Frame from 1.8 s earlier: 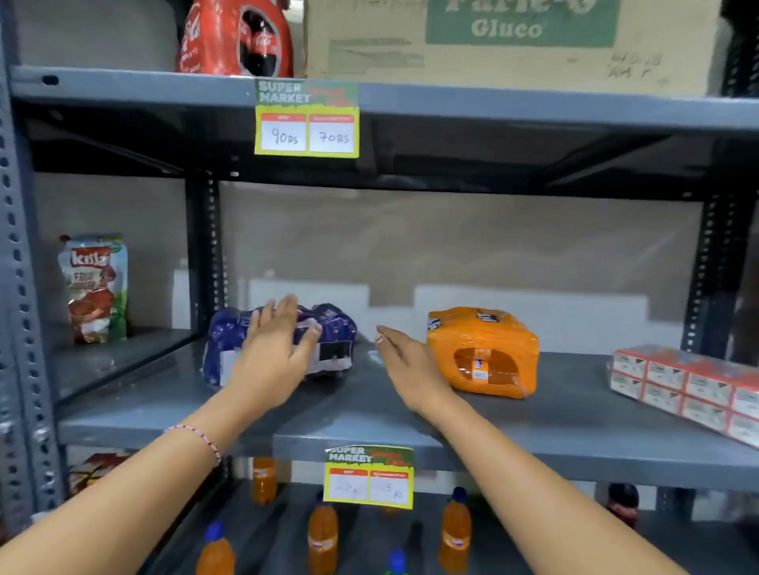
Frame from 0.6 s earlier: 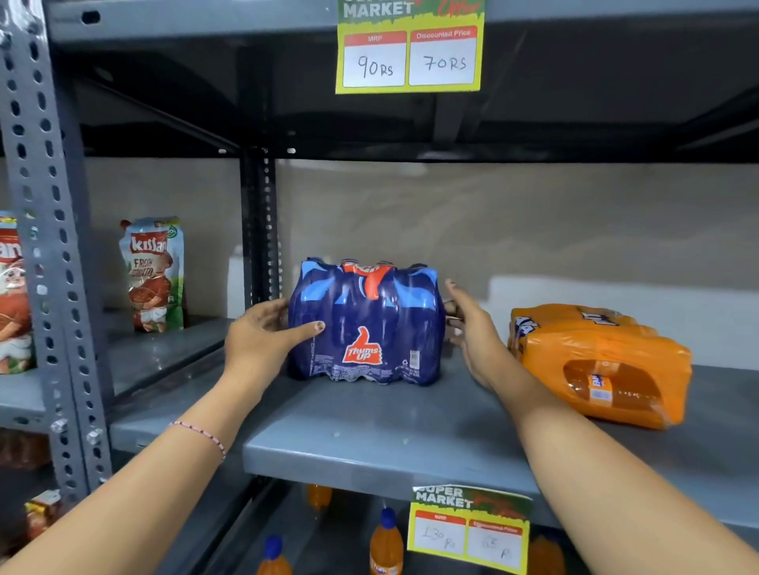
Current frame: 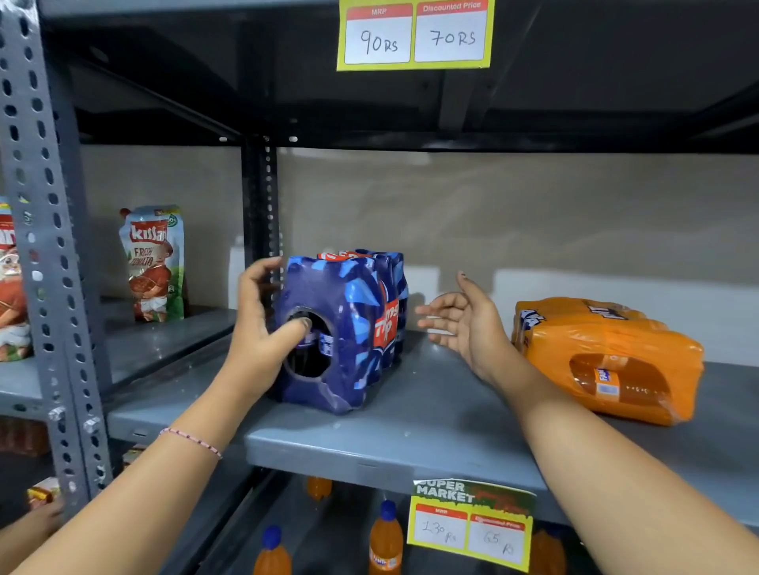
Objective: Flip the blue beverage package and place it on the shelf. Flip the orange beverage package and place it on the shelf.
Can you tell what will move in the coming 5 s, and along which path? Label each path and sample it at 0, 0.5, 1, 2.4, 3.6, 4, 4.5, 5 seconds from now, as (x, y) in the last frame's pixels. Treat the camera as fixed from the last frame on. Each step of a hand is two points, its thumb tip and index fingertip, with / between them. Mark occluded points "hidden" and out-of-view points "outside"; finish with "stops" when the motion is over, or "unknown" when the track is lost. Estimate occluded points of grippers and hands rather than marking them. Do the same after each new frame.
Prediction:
blue Thums Up bottle pack: (340, 331) (341, 317) (372, 330) (316, 338) stops
orange Fanta bottle pack: (608, 359) (608, 359) (608, 359) (617, 375) (621, 344) (650, 357) (643, 366) (620, 341)
left hand: (309, 323)/(289, 266) (266, 276)/(268, 309) (314, 309)/(285, 331) (584, 315)/(556, 347) (578, 377)/(549, 315) (708, 398)/(579, 303) (608, 381)/(606, 321) (580, 322)/(541, 340)
right hand: (454, 276)/(433, 309) (392, 307)/(399, 323) (410, 366)/(430, 337) (626, 289)/(638, 302) (751, 277)/(661, 302) (745, 274)/(689, 329) (721, 294)/(692, 328) (691, 302)/(642, 340)

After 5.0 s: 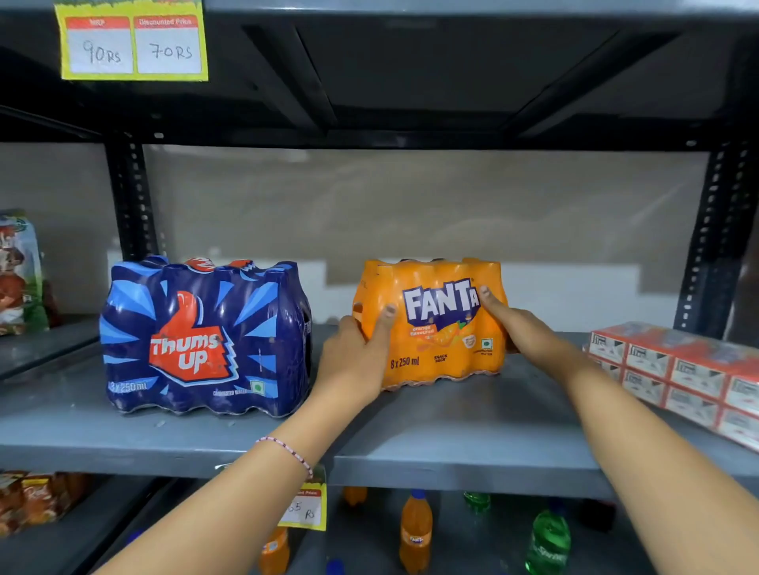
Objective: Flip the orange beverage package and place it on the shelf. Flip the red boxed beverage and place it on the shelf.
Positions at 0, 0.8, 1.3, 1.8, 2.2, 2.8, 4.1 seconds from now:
orange Fanta bottle pack: (431, 321) (433, 346) (428, 347) (447, 350) stops
red Maaza carton pack: (681, 377) (681, 377) (681, 377) (737, 393) (750, 375) (700, 367) (650, 366)
left hand: (389, 307)/(373, 325) (386, 380)/(352, 347) (385, 382)/(351, 348) (428, 331)/(378, 261) (604, 349)/(590, 288) (610, 317)/(619, 331) (608, 324)/(557, 313)
right hand: (482, 283)/(467, 318) (499, 340)/(497, 352) (499, 344)/(500, 360) (691, 317)/(732, 338) (670, 335)/(723, 345) (653, 355)/(665, 305) (744, 392)/(718, 370)

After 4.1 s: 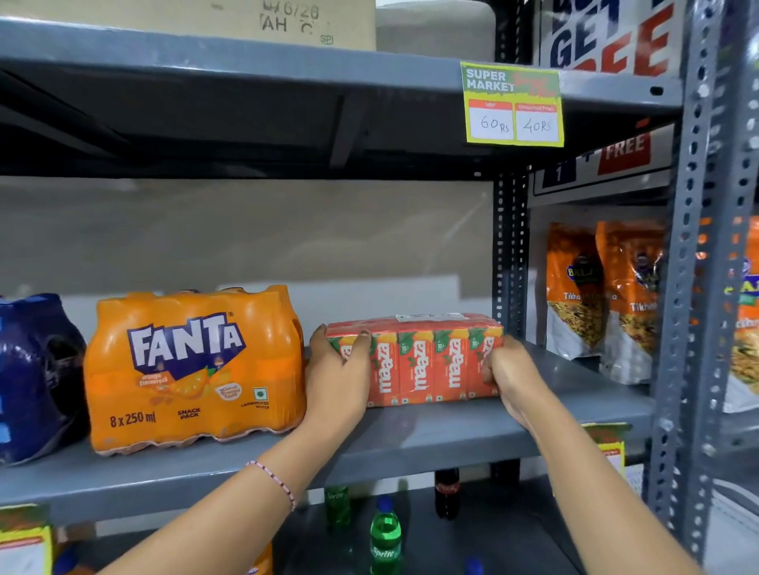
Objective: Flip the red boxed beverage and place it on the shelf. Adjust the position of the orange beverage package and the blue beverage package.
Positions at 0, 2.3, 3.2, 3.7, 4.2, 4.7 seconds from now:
blue Thums Up bottle pack: (33, 377) (33, 377) (33, 377) (33, 377) (31, 387) (136, 376)
orange Fanta bottle pack: (196, 369) (228, 363) (291, 359) (308, 359) stops
red Maaza carton pack: (414, 360) (494, 365) (494, 365) (494, 365) hidden hidden
left hand: (362, 327)/(337, 321) (134, 337)/(167, 350) (189, 358)/(215, 355) unknown
right hand: (487, 373)/(471, 357) (351, 373)/(335, 361) (367, 394)/(359, 361) (371, 374)/(368, 369) (189, 400)/(169, 370) (62, 382)/(112, 354)

